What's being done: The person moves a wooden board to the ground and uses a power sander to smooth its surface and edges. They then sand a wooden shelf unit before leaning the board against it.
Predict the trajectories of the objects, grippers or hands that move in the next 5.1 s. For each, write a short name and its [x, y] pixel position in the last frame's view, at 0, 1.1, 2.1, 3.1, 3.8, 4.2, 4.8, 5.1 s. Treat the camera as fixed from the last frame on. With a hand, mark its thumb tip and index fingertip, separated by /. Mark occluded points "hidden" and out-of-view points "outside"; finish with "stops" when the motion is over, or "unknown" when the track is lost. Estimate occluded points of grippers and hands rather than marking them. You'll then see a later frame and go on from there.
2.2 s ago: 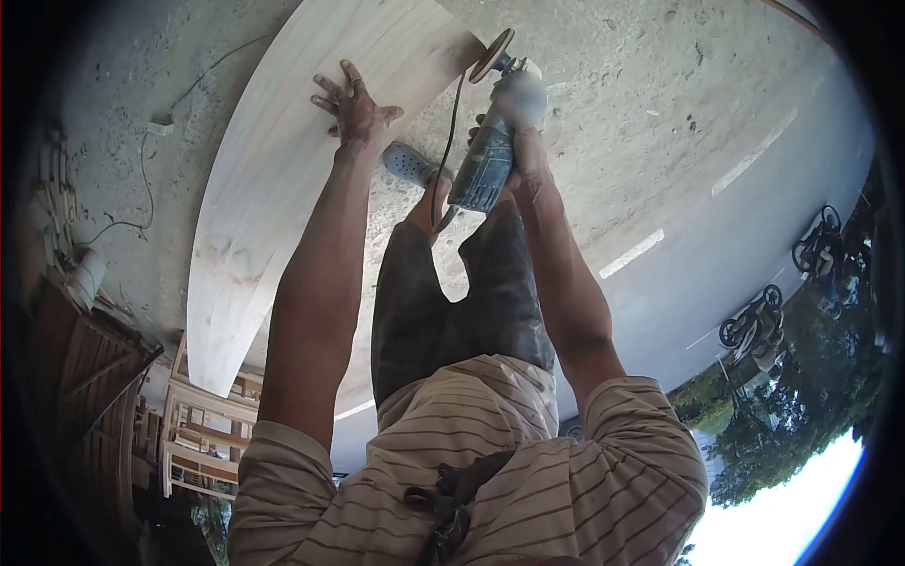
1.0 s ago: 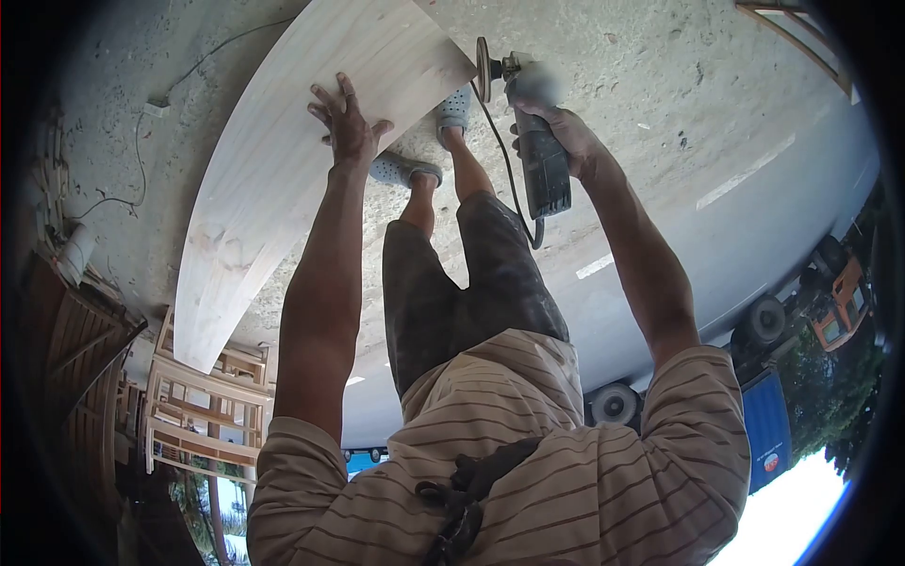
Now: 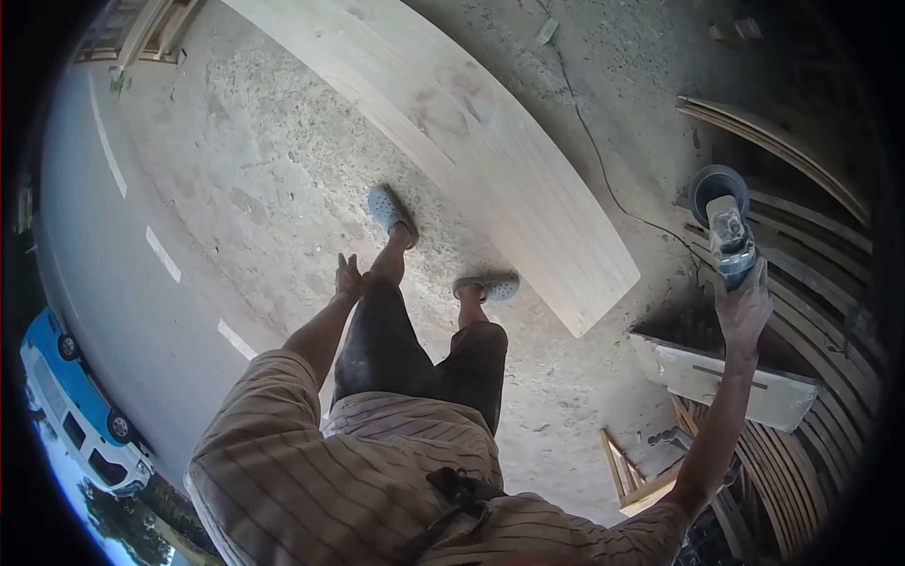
blue angle grinder with sanding disc: [728, 233] [343, 74] outside outside outside outside outside outside
black power cord: [665, 231] outside outside outside hidden outside outside outside
left hand: [370, 275]/[353, 254] [332, 288]/[335, 294] [246, 198]/[254, 209] [204, 113]/[211, 124] [182, 89]/[187, 98] [183, 93]/[188, 103] stops
right hand: [727, 273]/[756, 248] [357, 69]/[341, 65] outside outside outside outside outside outside

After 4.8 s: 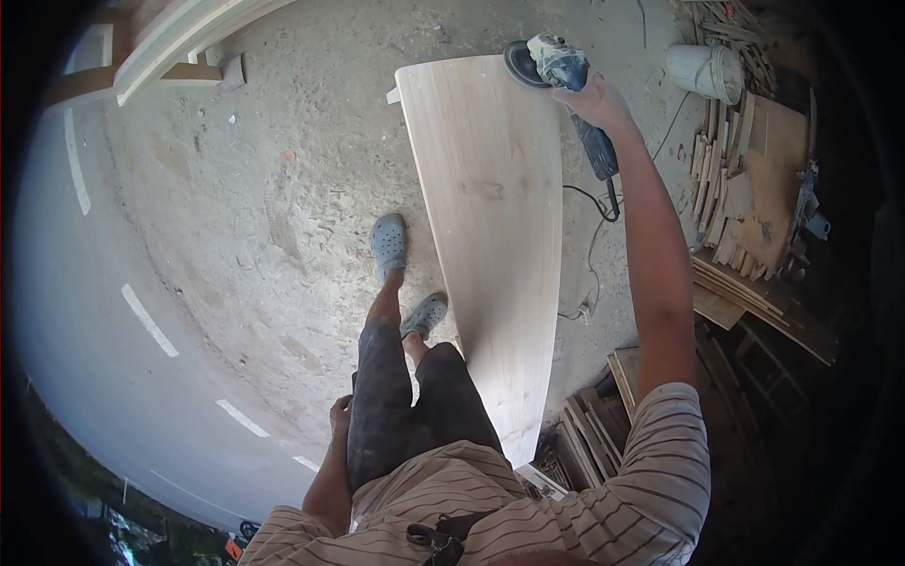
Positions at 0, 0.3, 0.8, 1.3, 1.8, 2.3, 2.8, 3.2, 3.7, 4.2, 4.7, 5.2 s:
blue angle grinder with sanding disc: [571, 85] [577, 123] [618, 342] [585, 458] [563, 356] [590, 84] [581, 150] [577, 256] [559, 361] [547, 411] [541, 437] [540, 451]
black power cord: [597, 204] [560, 225] [545, 379] [506, 388] [595, 297] [706, 162] [653, 188] [610, 266] [557, 372] [539, 434] [532, 454] [534, 467]
left hand: [355, 398]/[351, 397] [352, 397]/[348, 395] [424, 319]/[417, 310] [556, 320]/[554, 329] [660, 221]/[658, 227] [703, 164]/[697, 166] [690, 146]/[682, 147] [651, 217]/[645, 214] [583, 352]/[577, 344] [561, 423]/[557, 417] [549, 447]/[547, 442] [546, 461]/[544, 458]
right hand: [553, 94]/[586, 75] [559, 100]/[569, 110] [643, 333]/[624, 323] [595, 462]/[585, 445] [566, 353]/[558, 350] [579, 106]/[579, 109] [570, 159]/[579, 168] [569, 266]/[572, 268] [552, 371]/[556, 367] [542, 417]/[546, 412] [537, 443]/[539, 439] [535, 457]/[537, 453]

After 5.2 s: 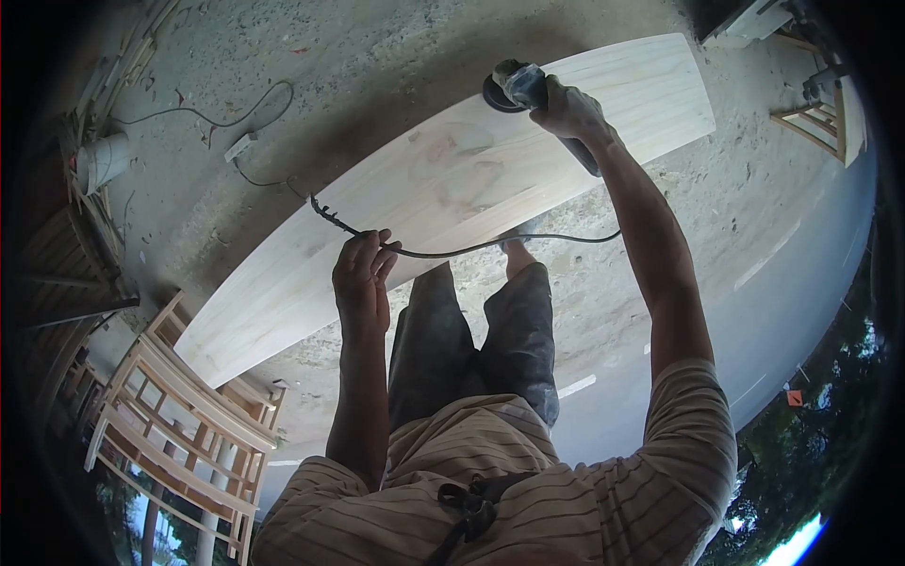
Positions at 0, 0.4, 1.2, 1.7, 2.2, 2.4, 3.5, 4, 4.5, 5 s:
blue angle grinder with sanding disc: [532, 93] [613, 58] [700, 46] [715, 83] [724, 123] [728, 137] [718, 175] [705, 174] [668, 188] [612, 219]
black power cord: [413, 255] [521, 198] [650, 141] [633, 158] [630, 166] [628, 172] [626, 204] [603, 215] [544, 251] [474, 300]
left hand: [372, 240]/[375, 234] [480, 182]/[475, 177] [629, 118]/[617, 114] [610, 121]/[593, 120] [608, 125]/[594, 125] [607, 130]/[593, 131] [626, 185]/[612, 189] [604, 196]/[586, 195] [539, 239]/[531, 232] [468, 291]/[461, 280]
right hand: [543, 113]/[551, 91] [629, 74]/[630, 57] [703, 53]/[705, 45] [711, 70]/[709, 74] [719, 108]/[717, 114] [725, 124]/[724, 129] [719, 171]/[719, 173] [702, 173]/[709, 174] [661, 192]/[670, 192] [601, 230]/[619, 222]

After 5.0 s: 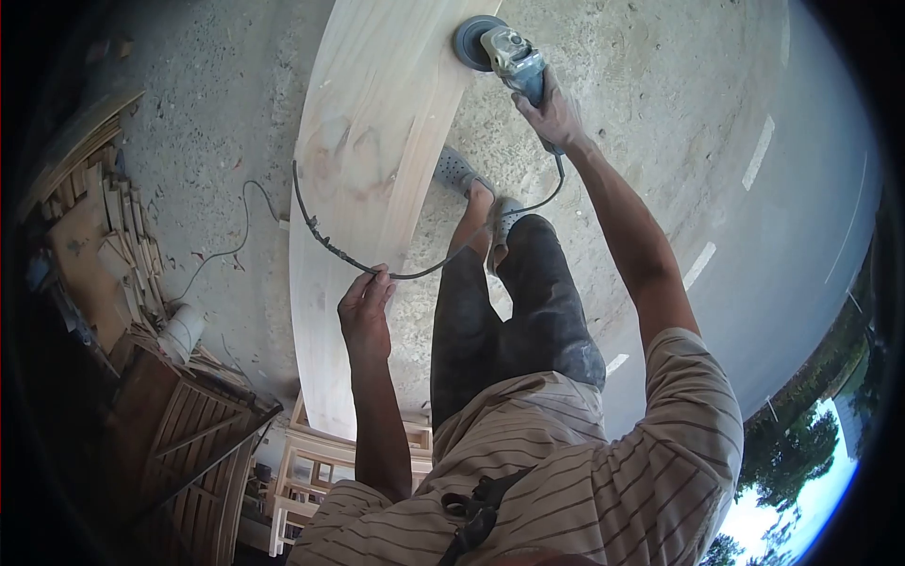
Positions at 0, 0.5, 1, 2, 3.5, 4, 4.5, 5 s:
blue angle grinder with sanding disc: [522, 74] [483, 176] [437, 283] [427, 350] [399, 410] [381, 380] [367, 411] [384, 366]
black power cord: [404, 276] [399, 357] [384, 407] [388, 433] [382, 452] [379, 450] [373, 451] [383, 436]
left hand: [381, 275]/[382, 266] [383, 360]/[383, 351] [372, 409]/[371, 400] [378, 434]/[377, 427] [370, 453]/[367, 449] [366, 454]/[367, 446] [361, 453]/[362, 446] [374, 440]/[375, 432]
right hand: [516, 96]/[538, 70] [483, 203]/[500, 174] [441, 303]/[452, 278] [426, 363]/[437, 345] [412, 418]/[405, 405] [386, 388]/[387, 375] [382, 417]/[367, 407] [396, 377]/[391, 362]

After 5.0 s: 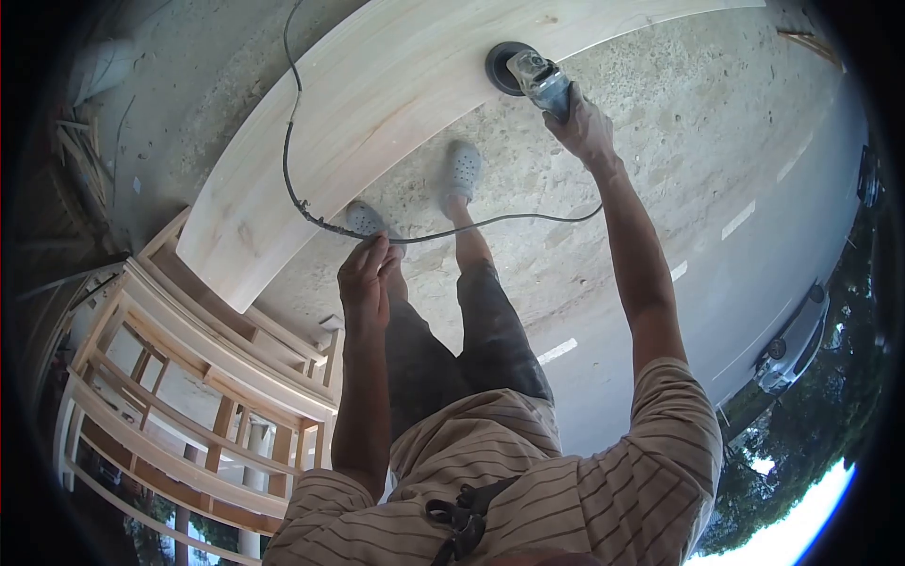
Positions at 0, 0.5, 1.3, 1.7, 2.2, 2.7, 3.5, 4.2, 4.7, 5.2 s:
blue angle grinder with sanding disc: [544, 88] [601, 60] [409, 167] [579, 83] [655, 59] [507, 108] [279, 267] [361, 259] [195, 277] [86, 399]
black power cord: [404, 241] [429, 217] [344, 286] [447, 221] [488, 200] [389, 276] [269, 358] [260, 353] [204, 308] [153, 432]
left hand: [380, 242]/[381, 233] [400, 220]/[402, 214] [316, 281]/[320, 269] [418, 217]/[419, 213] [460, 198]/[459, 195] [360, 271]/[362, 261] [247, 351]/[251, 343] [210, 331]/[211, 320] [182, 355]/[177, 312] [117, 406]/[117, 392]
right hand: [550, 113]/[569, 86] [594, 77]/[611, 61] [430, 193]/[433, 154] [582, 108]/[597, 88] [645, 68]/[660, 58] [511, 134]/[529, 108] [299, 280]/[288, 250] [347, 261]/[360, 248] [180, 280]/[182, 253] [93, 424]/[86, 395]

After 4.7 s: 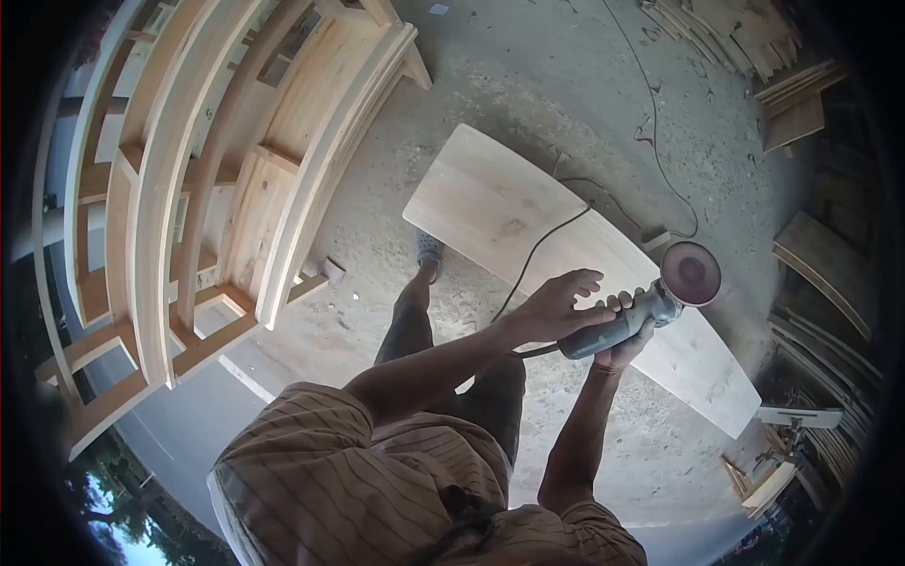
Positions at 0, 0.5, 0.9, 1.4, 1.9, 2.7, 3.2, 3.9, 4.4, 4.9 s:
blue angle grinder with sanding disc: [636, 311] outside outside [207, 0] outside [667, 545] outside [709, 550] [756, 519] [798, 471]
black power cord: [534, 252] [339, 144] outside [324, 8] outside [636, 483] [626, 424] [768, 467] [782, 445] [772, 419]
left hand: [608, 315]/[599, 276] [471, 113]/[416, 73] [143, 115]/[124, 113] [177, 126]/[143, 115] [188, 122]/[152, 113] [550, 330]/[535, 322] [696, 346]/[685, 348] [817, 448]/[820, 444] [825, 418]/[826, 416] [786, 398]/[781, 393]
right hand: [657, 321]/[640, 289] outside outside outside outside [676, 541]/[670, 531] outside [714, 548]/[710, 546] [757, 518]/[755, 516] [798, 472]/[798, 468]

